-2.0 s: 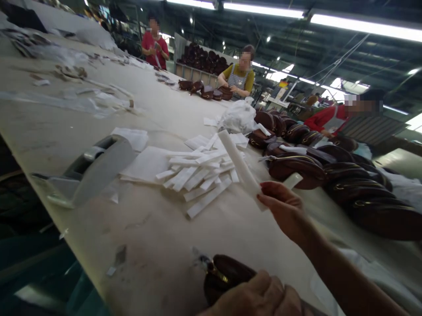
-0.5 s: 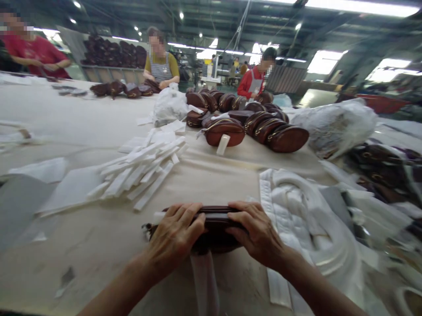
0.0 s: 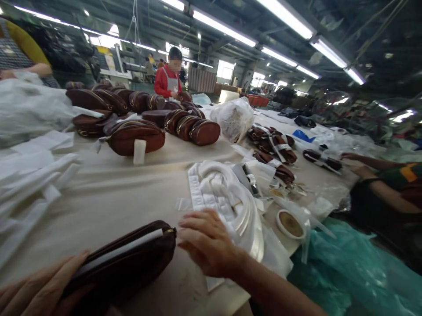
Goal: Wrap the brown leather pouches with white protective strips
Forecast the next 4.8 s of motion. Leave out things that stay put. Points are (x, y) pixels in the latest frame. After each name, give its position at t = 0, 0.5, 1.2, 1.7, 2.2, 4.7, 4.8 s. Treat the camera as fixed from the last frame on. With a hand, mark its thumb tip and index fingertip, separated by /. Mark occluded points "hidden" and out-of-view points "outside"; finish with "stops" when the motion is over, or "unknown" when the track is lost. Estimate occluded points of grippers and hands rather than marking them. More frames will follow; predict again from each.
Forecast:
brown leather pouch: (91, 287) (101, 279) (89, 284) (90, 283) (85, 284) (134, 273) (136, 269)
long white wrapping strip: (198, 202) (198, 202) (198, 202) (179, 207) (169, 204) (115, 219) (117, 217)
right hand: (184, 247)/(178, 239) (285, 219)/(284, 218) (201, 205)/(202, 212) (182, 220)/(188, 221) (172, 208)/(173, 209) unknown

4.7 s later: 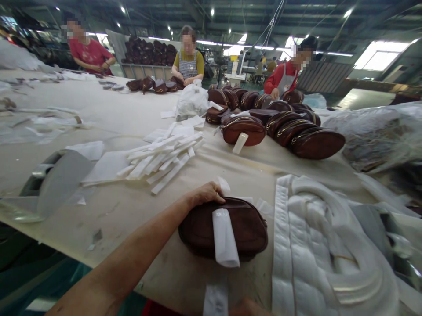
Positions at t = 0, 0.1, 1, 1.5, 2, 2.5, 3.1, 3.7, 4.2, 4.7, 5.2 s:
long white wrapping strip: (224, 185) (224, 185) (221, 163) (216, 179) (216, 179) (212, 178) (222, 189) (219, 213) (216, 215) (218, 216) (222, 218)
left hand: (230, 205)/(225, 202) (229, 204)/(225, 203) (224, 204)/(220, 202) (223, 202)/(221, 204) (225, 203)/(220, 204) (224, 187)/(219, 191) (225, 197)/(225, 195) (221, 224)/(226, 226) (210, 250)/(226, 241) (215, 251)/(227, 244) (218, 253)/(229, 245)

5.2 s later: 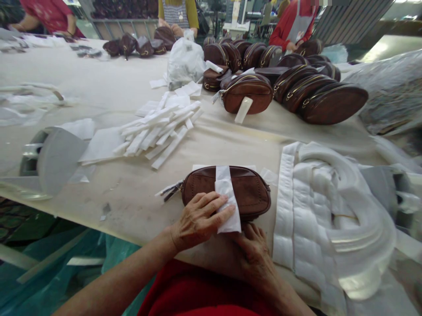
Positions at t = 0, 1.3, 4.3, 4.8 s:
long white wrapping strip: (224, 184) (224, 185) hidden (237, 182)
right hand: (238, 243)/(226, 238) (239, 269)/(229, 272) outside (235, 222)/(234, 223)

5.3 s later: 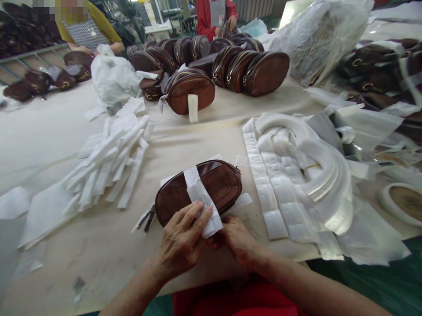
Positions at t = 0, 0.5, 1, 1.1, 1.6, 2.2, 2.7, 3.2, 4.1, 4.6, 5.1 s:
brown leather pouch: (198, 193) (199, 193) (198, 193) (198, 193) (197, 192) (199, 194) (199, 194) (199, 195) (197, 197) (195, 200) (191, 199)
long white wrapping strip: (195, 186) (194, 185) (194, 189) (194, 189) (194, 189) (196, 190) (197, 191) (196, 195) (188, 198) (192, 190) (189, 184)
left hand: (201, 228)/(210, 210) (197, 224)/(210, 211) (203, 226)/(210, 212) (202, 227)/(209, 213) (201, 235)/(208, 222) (210, 224)/(211, 216) (211, 225)/(211, 217) (209, 226)/(212, 218) (202, 232)/(210, 220) (201, 237)/(207, 225) (198, 205)/(202, 199)

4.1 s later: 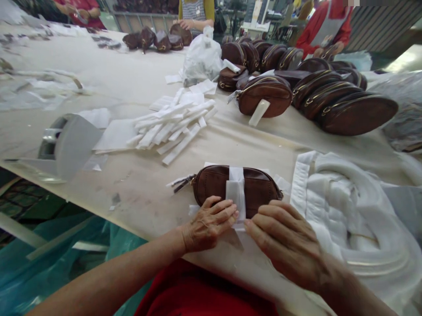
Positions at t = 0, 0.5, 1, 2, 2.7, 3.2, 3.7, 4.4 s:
long white wrapping strip: (236, 188) (233, 183) (233, 176) (241, 187) (247, 185) (244, 187) (236, 184) (235, 182)
left hand: (227, 223)/(238, 218) (225, 226)/(233, 220) (238, 199)/(240, 195) (243, 199)/(244, 193) (241, 198)/(257, 190) (244, 200)/(244, 193) (242, 200)/(241, 192) (240, 202)/(241, 193)
right hand: (260, 238)/(240, 233) (240, 179)/(236, 183) (234, 177)/(238, 184) outside outside outside unknown

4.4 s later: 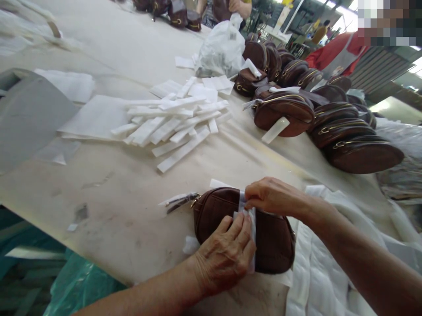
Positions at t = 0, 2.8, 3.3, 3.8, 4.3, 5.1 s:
brown leather pouch: (365, 155) (365, 155) (356, 151) (340, 162) (282, 235) (273, 203)
left hand: (253, 250)/(252, 233) (290, 219)/(285, 222) unknown
right hand: (247, 205)/(250, 206) (370, 190)/(363, 187) (378, 149)/(371, 142) (394, 165)/(375, 164) (350, 285)/(323, 277) (308, 214)/(312, 195)

